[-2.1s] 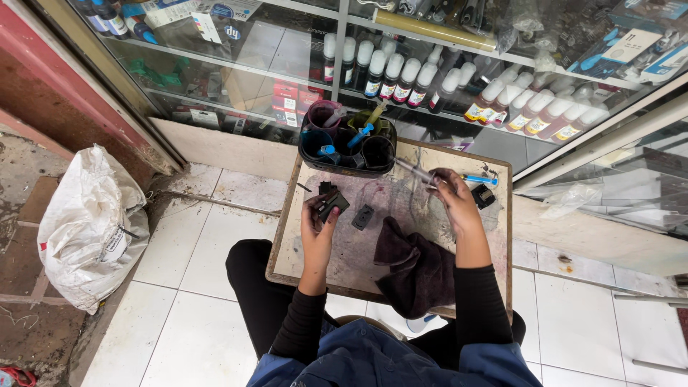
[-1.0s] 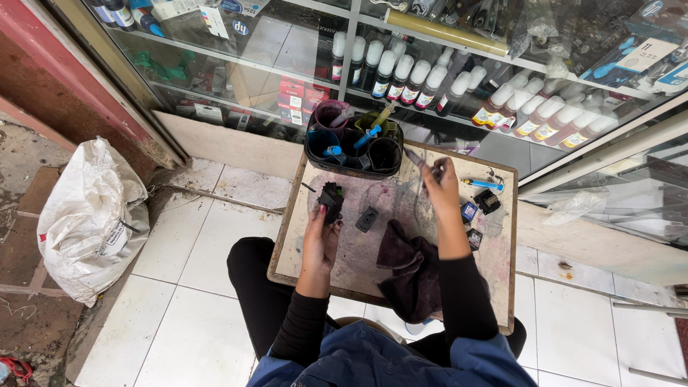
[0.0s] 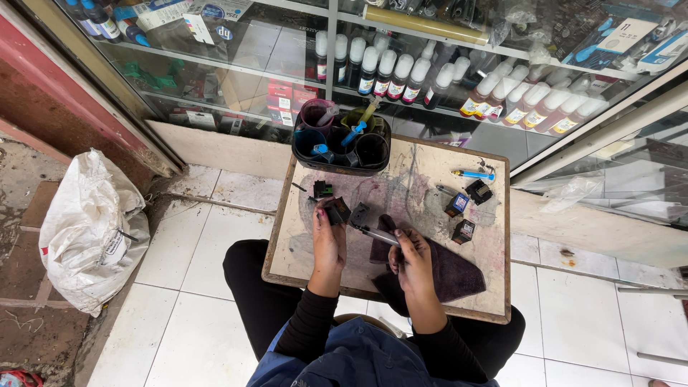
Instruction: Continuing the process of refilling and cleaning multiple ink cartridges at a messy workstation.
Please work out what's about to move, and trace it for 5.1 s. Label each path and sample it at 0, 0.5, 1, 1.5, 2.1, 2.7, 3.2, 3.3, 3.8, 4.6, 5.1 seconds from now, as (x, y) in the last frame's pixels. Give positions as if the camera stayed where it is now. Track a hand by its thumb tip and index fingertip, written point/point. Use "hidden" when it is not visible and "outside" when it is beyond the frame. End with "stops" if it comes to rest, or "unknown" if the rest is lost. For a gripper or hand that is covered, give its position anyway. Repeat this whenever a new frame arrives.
clear ink-stained syringe: (383, 236) (380, 239) (373, 240) (353, 248) (354, 256) (356, 258) (359, 258) stops
black ink cartridge: (337, 211) (334, 208) (335, 208) (315, 213) stops
left hand: (319, 211)/(328, 200) (312, 210)/(327, 200) (314, 209)/(325, 198) (289, 209)/(308, 203) (288, 205)/(309, 202) (291, 203)/(311, 203) stops
right hand: (398, 230)/(396, 238) (395, 234)/(393, 245) (388, 237)/(386, 250) (359, 268)/(369, 247) (358, 273)/(368, 264) (360, 273)/(370, 260) (364, 272)/(371, 260) stops

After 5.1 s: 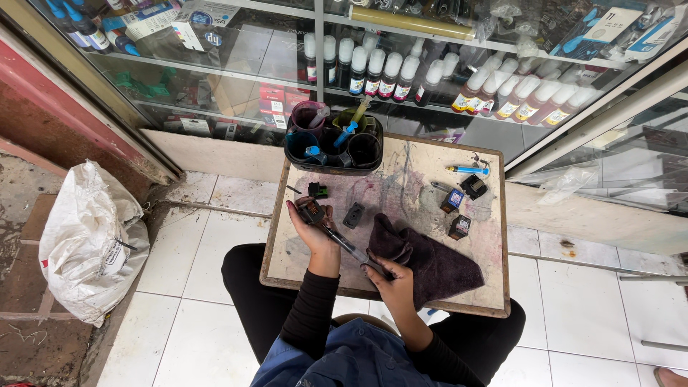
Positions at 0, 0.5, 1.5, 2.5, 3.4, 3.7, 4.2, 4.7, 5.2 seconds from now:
clear ink-stained syringe: (358, 255) (358, 255) (367, 252) (401, 163) (387, 152) (387, 154) (383, 156) (400, 182) (422, 229)
black ink cartridge: (312, 212) (312, 212) (319, 200) (312, 201) (313, 200) (314, 198) (314, 200) (321, 207) (356, 201)
left hand: (289, 203)/(308, 204) (289, 204)/(308, 204) (296, 197)/(313, 193) (310, 205)/(307, 198) (310, 206)/(308, 198) (311, 206)/(307, 198) (303, 205)/(313, 200) (325, 216)/(315, 200) (362, 207)/(351, 200)
right hand: (365, 269)/(370, 257) (365, 268)/(370, 258) (367, 263)/(370, 251) (430, 147)/(397, 159) (405, 124)/(380, 149) (407, 125)/(386, 150) (399, 129)/(382, 155) (420, 172)/(406, 179) (424, 236)/(415, 238)

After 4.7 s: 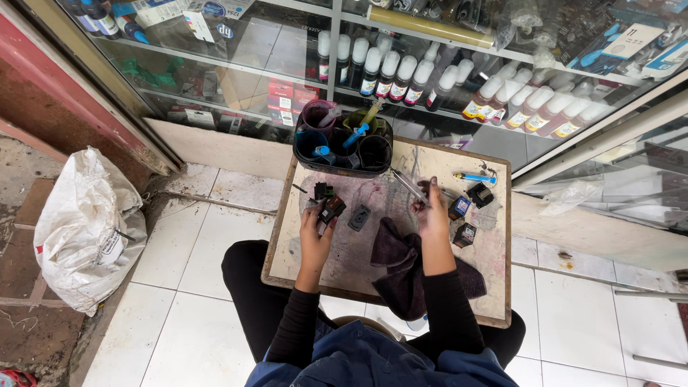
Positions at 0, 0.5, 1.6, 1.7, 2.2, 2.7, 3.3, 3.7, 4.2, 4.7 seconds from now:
clear ink-stained syringe: (412, 188) (431, 237) (426, 249) (421, 250) (402, 242) (407, 275) (401, 275) (400, 276) (402, 274) (405, 268)
black ink cartridge: (331, 209) (367, 204) (389, 211) stops
black ink cartridge: (359, 217) hidden (365, 224) (365, 224) (375, 240) (350, 234) (356, 234) (358, 233) (365, 235) (371, 229)
left hand: (334, 218)/(325, 201) (371, 211)/(361, 203) (369, 224)/(361, 223) (372, 227)/(361, 223) (350, 220)/(380, 220) (323, 213)/(353, 221) (334, 217)/(360, 225) (347, 219)/(364, 228) (355, 225)/(375, 215) (369, 224)/(374, 207)
right hand: (433, 180)/(418, 186) (433, 244)/(423, 246) (416, 262)/(414, 254) (401, 260)/(408, 251) (385, 249)/(389, 253) (399, 277)/(401, 267) (395, 275)/(397, 263) (395, 274)/(393, 261) (396, 274)/(397, 260) (403, 272)/(403, 260)

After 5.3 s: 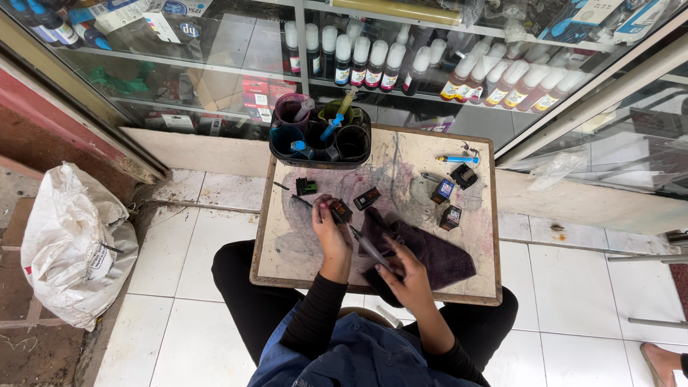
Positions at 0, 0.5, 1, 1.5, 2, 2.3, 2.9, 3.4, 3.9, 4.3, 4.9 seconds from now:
clear ink-stained syringe: (372, 250) (362, 247) (368, 245) (362, 251) (361, 254) (361, 256) (364, 263) (363, 257) stops
black ink cartridge: (339, 211) (336, 198) (335, 206) (330, 213) (327, 210) (327, 211) (327, 210) (324, 201) stops
left hand: (321, 202)/(327, 198) (325, 204)/(335, 194) (325, 205)/(344, 194) (310, 216)/(342, 208) (308, 212)/(333, 200) (311, 212)/(337, 204) (311, 209)/(343, 215) (299, 202)/(336, 219) (306, 202)/(341, 213) stops
right hand: (378, 265)/(384, 238) (382, 263)/(384, 246) (382, 263)/(384, 253) (374, 270)/(378, 255) (371, 274)/(379, 283) (373, 278)/(382, 286) (378, 292)/(370, 275) (378, 289)/(370, 263) stops

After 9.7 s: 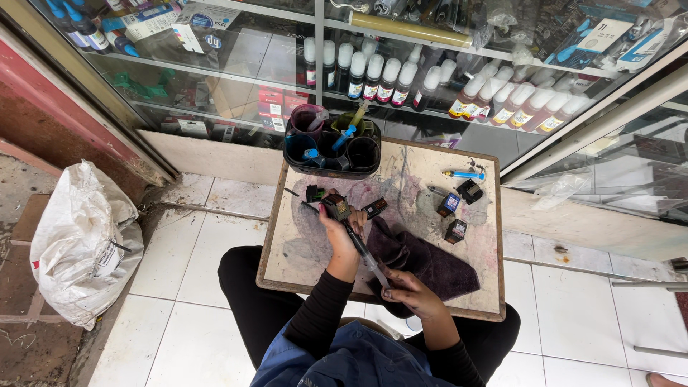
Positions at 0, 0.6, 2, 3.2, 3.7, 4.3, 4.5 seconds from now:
clear ink-stained syringe: (371, 263) (371, 263) (371, 260) (380, 256) (380, 257) (377, 256) (386, 241)
black ink cartridge: (335, 207) (336, 207) (335, 207) (348, 215) (348, 216) (346, 215) (324, 210)
left hand: (316, 207)/(348, 219) (318, 206)/(350, 218) (316, 209)/(349, 223) (330, 217)/(339, 204) (329, 218)/(338, 207) (326, 218)/(335, 206) (305, 220)/(308, 205)
right hand: (385, 292)/(373, 267) (383, 291)/(373, 264) (384, 290)/(375, 261) (385, 270)/(381, 260) (383, 271)/(380, 261) (382, 270)/(379, 259) (393, 261)/(391, 252)

